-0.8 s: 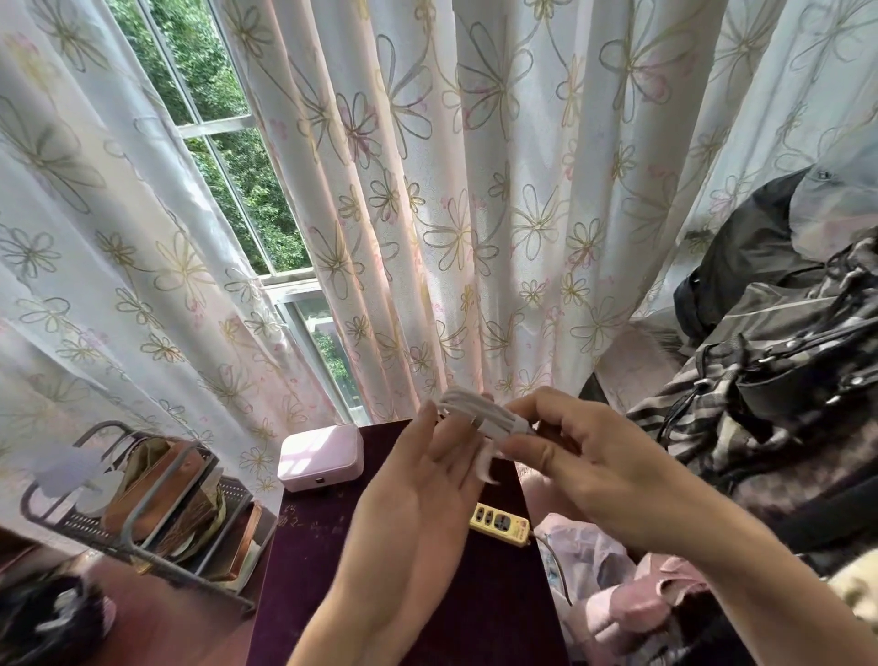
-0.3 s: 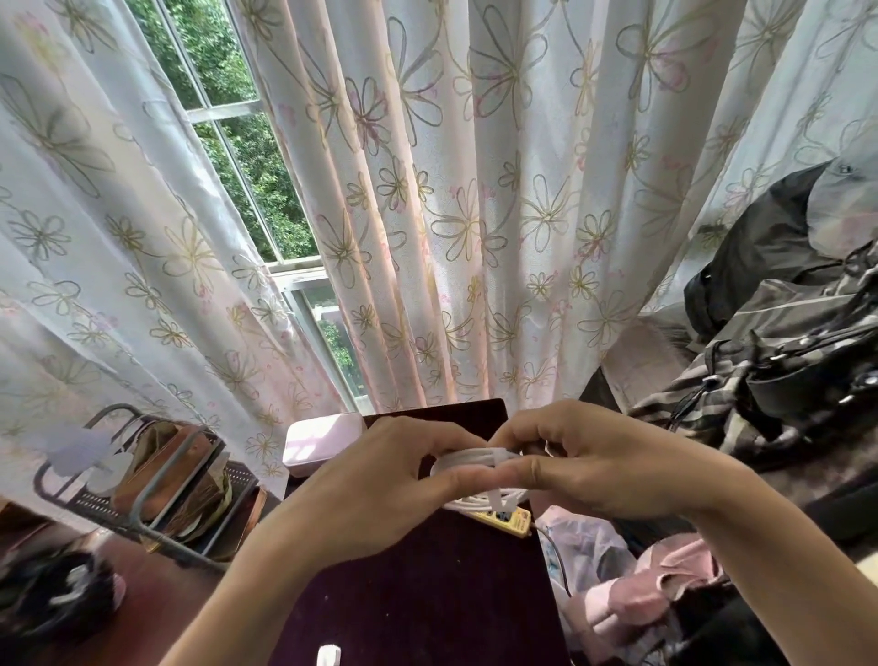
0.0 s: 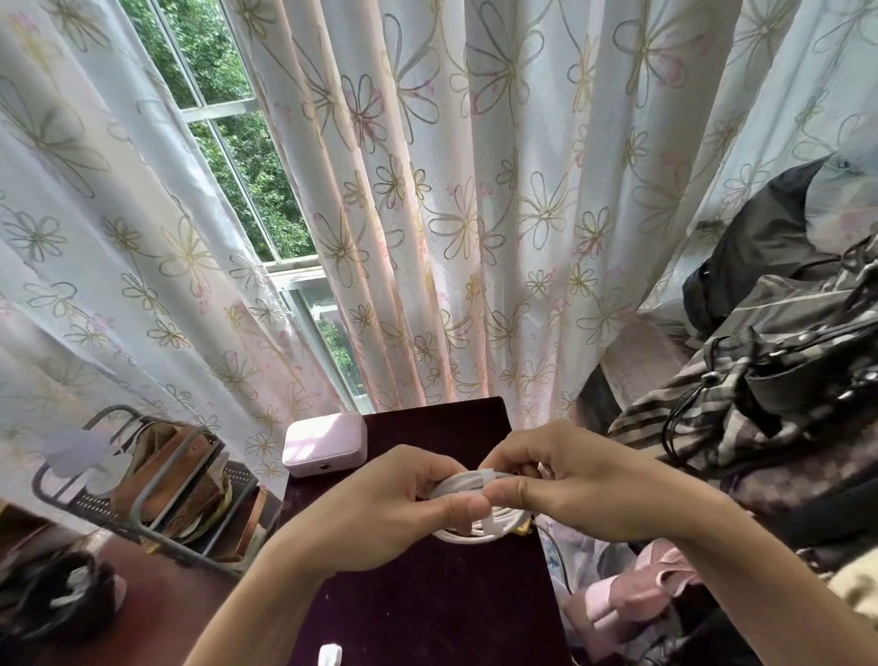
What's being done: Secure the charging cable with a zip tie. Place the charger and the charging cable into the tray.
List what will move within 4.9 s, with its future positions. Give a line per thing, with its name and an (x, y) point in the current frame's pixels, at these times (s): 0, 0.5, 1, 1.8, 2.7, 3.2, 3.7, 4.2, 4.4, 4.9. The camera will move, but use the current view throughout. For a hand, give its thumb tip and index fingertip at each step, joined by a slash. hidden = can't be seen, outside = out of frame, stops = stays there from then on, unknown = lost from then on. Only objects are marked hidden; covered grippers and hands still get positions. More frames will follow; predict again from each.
coiled white charging cable: (476, 507) (448, 517) (445, 510) (432, 502) (439, 506) (423, 537) outside outside outside outside
small white charger plug: (329, 655) (329, 655) (329, 655) (329, 655) (329, 655) (329, 655) (329, 655) (328, 654) (328, 654) outside
left hand: (496, 498)/(485, 518) (457, 488)/(458, 515) (452, 476)/(443, 519) (441, 452)/(435, 511) (450, 495)/(451, 515) (439, 538)/(433, 535) (382, 628)/(394, 646) (341, 656)/(313, 661) (337, 654)/outside outside
right hand: (478, 493)/(476, 501) (454, 485)/(437, 487) (455, 474)/(434, 469) (449, 492)/(451, 482) (450, 481)/(457, 475) (434, 501)/(443, 573) (435, 653)/(427, 644) outside outside outside

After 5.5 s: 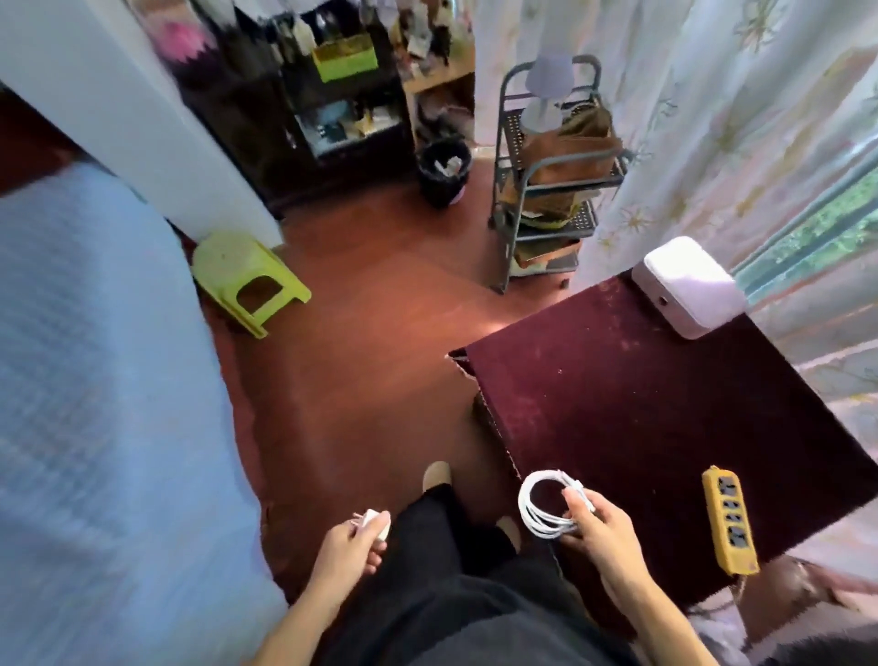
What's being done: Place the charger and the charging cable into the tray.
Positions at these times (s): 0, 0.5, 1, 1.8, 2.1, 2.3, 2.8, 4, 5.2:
coiled white charging cable: (553, 504) (431, 377) (395, 265) (344, 115) (350, 82) (359, 62) outside (345, 25) (348, 49)
small white charger plug: (375, 523) (290, 431) (265, 305) (238, 158) (246, 93) (264, 66) (281, 17) (309, 35) (328, 55)
left hand: (382, 522)/(381, 547) (298, 426)/(302, 446) (270, 300)/(274, 318) (245, 157)/(249, 172) (252, 91)/(255, 105) (269, 64)/(270, 80) (286, 16)/(288, 31) (313, 32)/(314, 42) (332, 53)/(325, 59)
right hand: (568, 500)/(557, 505) (441, 376)/(434, 379) (402, 263)/(398, 270) (349, 109)/(346, 117) (355, 77)/(351, 85) (364, 57)/(359, 64) outside (352, 19)/(352, 26) (357, 43)/(359, 46)

